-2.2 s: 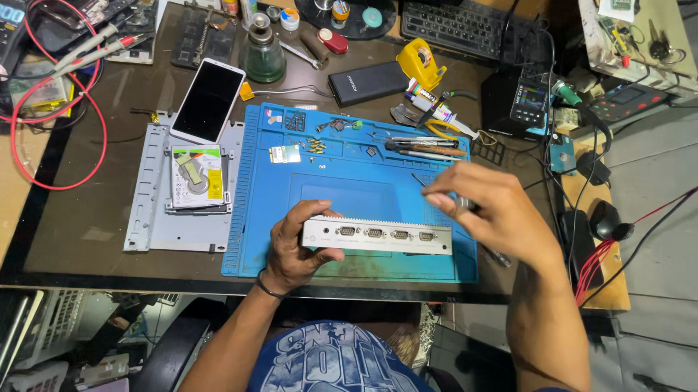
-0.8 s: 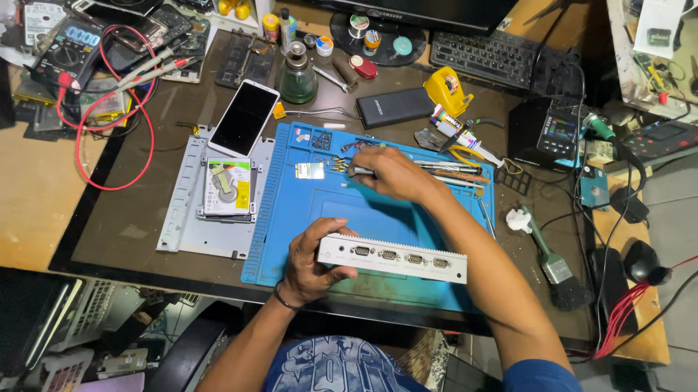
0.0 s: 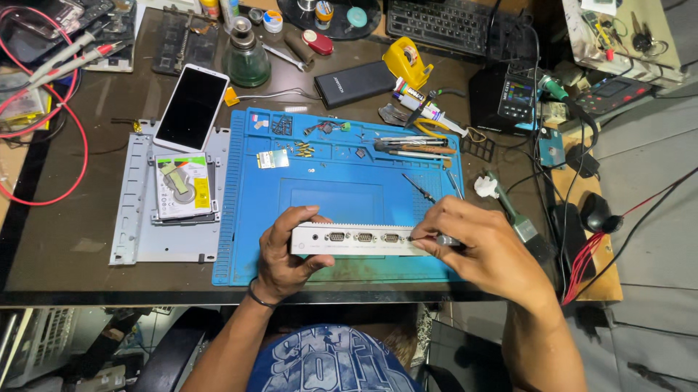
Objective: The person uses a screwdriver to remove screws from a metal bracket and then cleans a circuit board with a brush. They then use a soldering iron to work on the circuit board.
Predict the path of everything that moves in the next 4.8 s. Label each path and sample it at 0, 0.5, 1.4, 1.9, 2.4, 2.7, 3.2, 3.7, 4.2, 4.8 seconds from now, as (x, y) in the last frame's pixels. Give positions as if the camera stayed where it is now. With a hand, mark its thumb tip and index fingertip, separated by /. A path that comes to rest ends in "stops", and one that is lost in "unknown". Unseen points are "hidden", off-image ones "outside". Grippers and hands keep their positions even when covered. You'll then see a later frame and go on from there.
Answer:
slim gray screwdriver: (447, 240) (440, 234) (477, 248) (454, 247) (443, 244) (439, 244) (428, 238) (416, 236) (417, 235) (410, 236)
left hand: (333, 261)/(315, 209) (335, 262)/(317, 210) (357, 260)/(339, 222) (388, 247)/(356, 225) (387, 248)/(355, 225) (386, 248)/(355, 227) stops
right hand: (416, 244)/(413, 242) (411, 248)/(414, 242) (490, 255)/(500, 239) (444, 252)/(475, 240) (431, 250)/(462, 238) (427, 247)/(458, 236) (402, 238)/(451, 210) (394, 240)/(428, 200) (396, 239)/(428, 200) (387, 245)/(413, 205)

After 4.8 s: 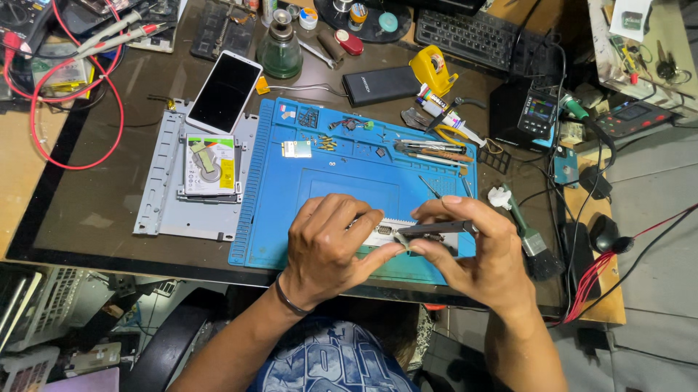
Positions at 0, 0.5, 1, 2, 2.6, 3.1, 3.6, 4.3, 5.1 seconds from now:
slim gray screwdriver: (436, 229) (434, 231) (428, 226) (425, 229) (418, 228) (419, 227) (424, 227) (413, 230) (407, 227)
right hand: (411, 236)/(443, 198) (431, 245)/(464, 233) (423, 231)/(483, 222) (417, 246)/(470, 229) (426, 239)/(463, 234) (420, 244)/(463, 231) (450, 230)/(463, 231) (431, 246)/(436, 232) (416, 243)/(419, 229)

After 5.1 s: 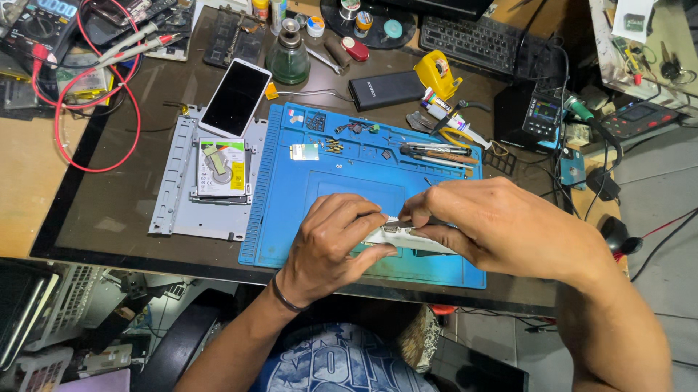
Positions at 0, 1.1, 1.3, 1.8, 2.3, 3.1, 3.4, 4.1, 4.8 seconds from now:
slim gray screwdriver: (411, 223) (411, 219) (408, 221) (402, 217) (410, 212) (407, 217) (404, 216) (406, 215) (396, 223)
left hand: (398, 249)/(385, 220) (399, 249)/(383, 220) (395, 244)/(386, 218) (406, 241)/(403, 214) (410, 245)/(410, 206) (392, 220)/(405, 222) (398, 230)/(402, 215) (392, 250)/(387, 216) (374, 229)/(382, 226)
right hand: (421, 238)/(423, 225) (399, 232)/(457, 216) (409, 229)/(447, 220) (398, 229)/(442, 207) (406, 220)/(449, 199) (406, 224)/(451, 218) (453, 219)/(450, 220) (421, 231)/(425, 212) (421, 236)/(418, 227)

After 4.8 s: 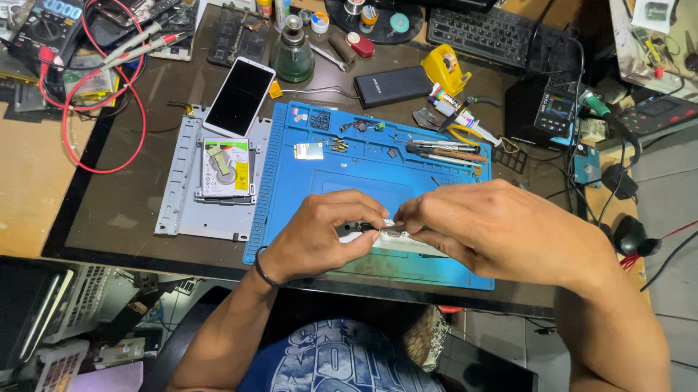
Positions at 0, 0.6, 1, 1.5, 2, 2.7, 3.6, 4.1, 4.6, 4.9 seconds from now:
left hand: (375, 231)/(383, 229) (372, 230)/(378, 227) (367, 231)/(381, 224) (365, 230)/(376, 226) (367, 230)/(377, 226) (373, 227)/(387, 217) (395, 239)/(400, 208) (397, 233)/(397, 215) (385, 257)/(381, 220) (381, 261)/(378, 218)
right hand: (421, 241)/(419, 231) (432, 238)/(427, 225) (465, 232)/(442, 237) (429, 238)/(444, 240) (399, 238)/(444, 222) (406, 232)/(445, 228) (395, 224)/(441, 208) (413, 218)/(451, 220) (402, 230)/(442, 224) (393, 238)/(432, 228)

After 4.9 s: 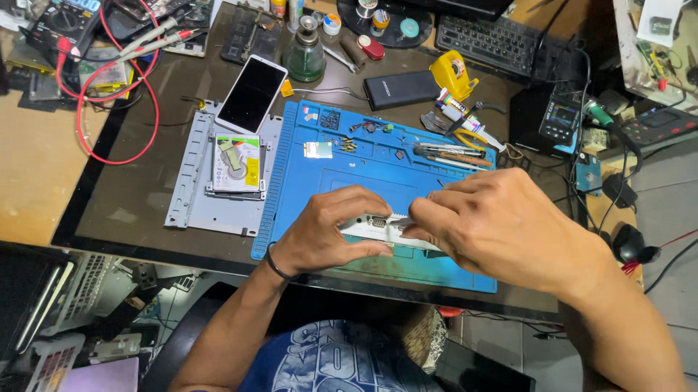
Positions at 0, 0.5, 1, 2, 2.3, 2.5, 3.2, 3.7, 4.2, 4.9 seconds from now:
silver metal box with serial ports: (395, 233) (397, 238) (401, 236) (399, 237) (391, 240) (405, 235) (400, 238) (396, 237) (420, 233) (426, 235)
slim gray screwdriver: (404, 221) (395, 222) (395, 218) (392, 212) hidden hidden hidden hidden (479, 217) (471, 221)
left hand: (392, 257)/(390, 215) (369, 230)/(370, 219) (364, 227)/(371, 222) (386, 219)/(390, 211) (391, 224)/(387, 215) (383, 219)/(391, 216) (384, 228)/(386, 216) (380, 223)/(382, 216) (425, 257)/(420, 220) (429, 255)/(426, 223)
right hand: (407, 234)/(446, 226) (409, 238)/(434, 226) (418, 222)/(446, 226) (427, 214)/(425, 210) (391, 232)/(435, 218) (425, 212)/(433, 217) (433, 220)/(403, 220) (387, 217)/(417, 212) (485, 217)/(488, 203) (476, 222)/(477, 211)

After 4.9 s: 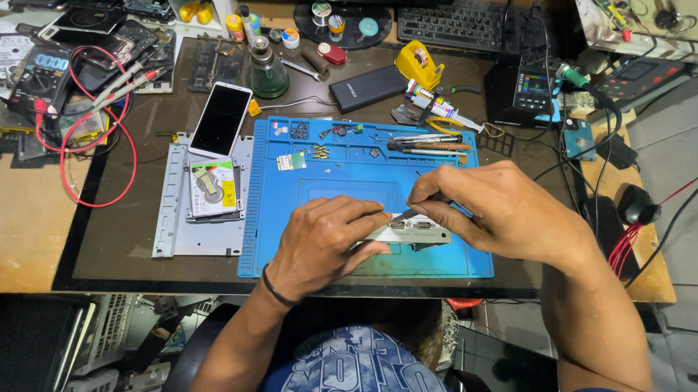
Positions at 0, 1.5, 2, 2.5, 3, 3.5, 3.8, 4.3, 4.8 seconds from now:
silver metal box with serial ports: (388, 230) (392, 231) (393, 233) (392, 233) (388, 231) (378, 230) stops
slim gray screwdriver: (417, 210) (410, 217) stops
left hand: (392, 249)/(388, 218) (387, 225)/(388, 223) (386, 228)/(390, 224) (383, 230)/(387, 222) (376, 224)/(395, 206) (364, 256)/(361, 206) (359, 251)/(351, 213) (353, 253)/(343, 209) (355, 250)/(344, 216)
right hand: (422, 210)/(421, 199) (405, 234)/(447, 218) (412, 239)/(437, 219) (415, 230)/(450, 225) (400, 228)/(455, 213) (419, 227)/(450, 216) (449, 218)/(447, 218) (407, 236)/(451, 212) (411, 233)/(442, 219)

